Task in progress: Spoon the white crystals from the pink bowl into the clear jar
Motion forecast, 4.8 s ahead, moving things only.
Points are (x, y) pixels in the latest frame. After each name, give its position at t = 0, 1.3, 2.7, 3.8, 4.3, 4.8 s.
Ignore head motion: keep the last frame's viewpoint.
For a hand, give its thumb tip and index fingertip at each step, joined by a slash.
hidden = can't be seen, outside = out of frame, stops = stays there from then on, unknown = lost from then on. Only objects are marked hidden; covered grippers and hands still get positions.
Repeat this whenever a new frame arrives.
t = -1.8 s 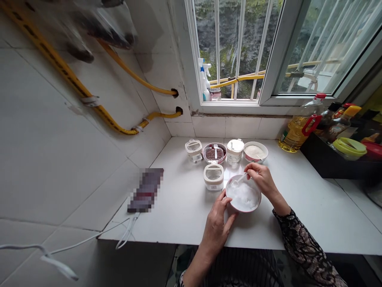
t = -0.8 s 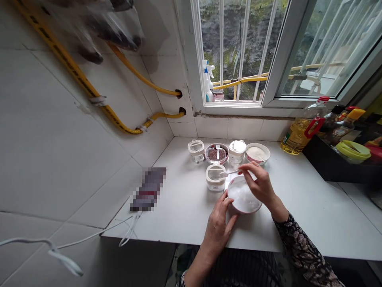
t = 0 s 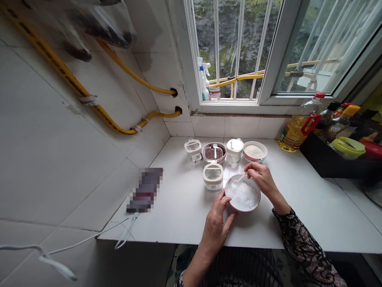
small translucent plastic spoon: (241, 179) (233, 171) (241, 177) (239, 172) (239, 180) (241, 179)
right hand: (249, 171)/(245, 173) (243, 167)/(238, 169) (250, 169)/(247, 170) (249, 165)/(245, 168) (246, 172)/(241, 175) (250, 170)/(246, 171)

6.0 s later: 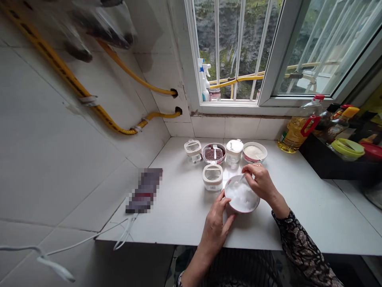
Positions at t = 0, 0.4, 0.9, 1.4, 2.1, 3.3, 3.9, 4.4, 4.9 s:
small translucent plastic spoon: (240, 180) (240, 181) (241, 177) (219, 175) (240, 179) (239, 180) (239, 181) (236, 181) (239, 179)
right hand: (246, 172)/(241, 176) (248, 171)/(243, 174) (249, 169)/(246, 170) (228, 173)/(221, 176) (245, 172)/(240, 175) (246, 173)/(242, 176) (247, 172)/(243, 174) (242, 175)/(239, 179) (247, 170)/(244, 172)

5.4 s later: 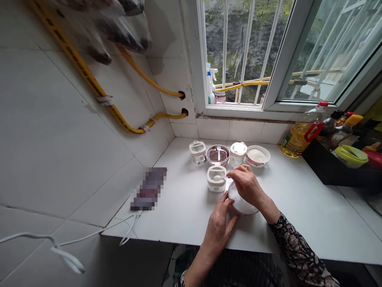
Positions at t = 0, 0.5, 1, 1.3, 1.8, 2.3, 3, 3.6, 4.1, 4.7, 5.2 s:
small translucent plastic spoon: (223, 177) (244, 180) (242, 183) (243, 182) (237, 172) (229, 173) (243, 183) (241, 183) (232, 170) (245, 180) (243, 182)
right hand: (233, 174)/(226, 177) (250, 173)/(246, 176) (250, 174)/(246, 177) (252, 173)/(248, 175) (246, 167)/(243, 168) (243, 170)/(237, 172) (250, 175)/(246, 178) (248, 176)/(245, 178) (243, 166)/(240, 167) (252, 172)/(247, 176) (249, 174)/(245, 177)

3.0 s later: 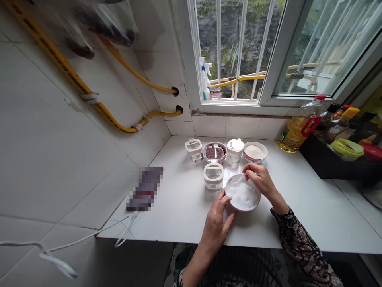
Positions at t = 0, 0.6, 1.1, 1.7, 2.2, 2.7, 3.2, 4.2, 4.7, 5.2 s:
small translucent plastic spoon: (240, 179) (239, 180) (229, 167) (242, 177) (240, 178) (240, 175) (219, 175) (243, 178) (241, 179) (240, 180)
right hand: (247, 171)/(243, 175) (245, 172)/(242, 175) (240, 163)/(236, 164) (248, 168)/(244, 172) (246, 171)/(242, 174) (249, 168)/(246, 169) (231, 172)/(223, 176) (247, 171)/(243, 175) (251, 169)/(245, 172) (247, 172)/(243, 176)

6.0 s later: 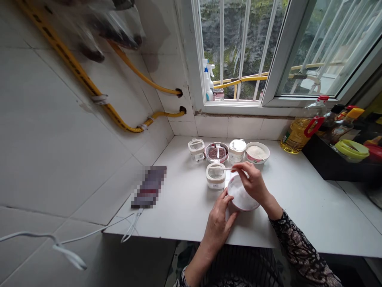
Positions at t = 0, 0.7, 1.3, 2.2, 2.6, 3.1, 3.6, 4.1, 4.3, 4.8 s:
small translucent plastic spoon: (226, 170) (246, 181) (244, 180) (247, 176) (243, 180) (242, 181) (241, 181) (241, 181) (243, 180) (240, 168)
right hand: (236, 169)/(231, 170) (250, 171)/(247, 176) (253, 169)/(250, 171) (252, 168)/(249, 172) (250, 170)/(246, 174) (250, 171)/(246, 175) (249, 170)/(245, 174) (248, 171)/(244, 175) (252, 169)/(248, 172) (251, 163)/(248, 164)

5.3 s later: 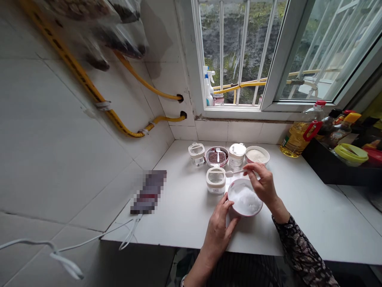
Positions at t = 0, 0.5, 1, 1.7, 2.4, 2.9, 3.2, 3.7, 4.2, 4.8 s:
small translucent plastic spoon: (236, 173) (245, 182) (242, 184) (244, 183) (223, 178) (239, 184) (241, 186) (240, 177) (238, 177) (243, 184)
right hand: (247, 170)/(241, 171) (249, 175)/(244, 178) (249, 175)/(244, 178) (252, 174)/(248, 176) (235, 174)/(230, 176) (244, 178)/(240, 182) (248, 177)/(244, 180) (250, 170)/(247, 171) (249, 172)/(244, 174) (251, 175)/(247, 178)

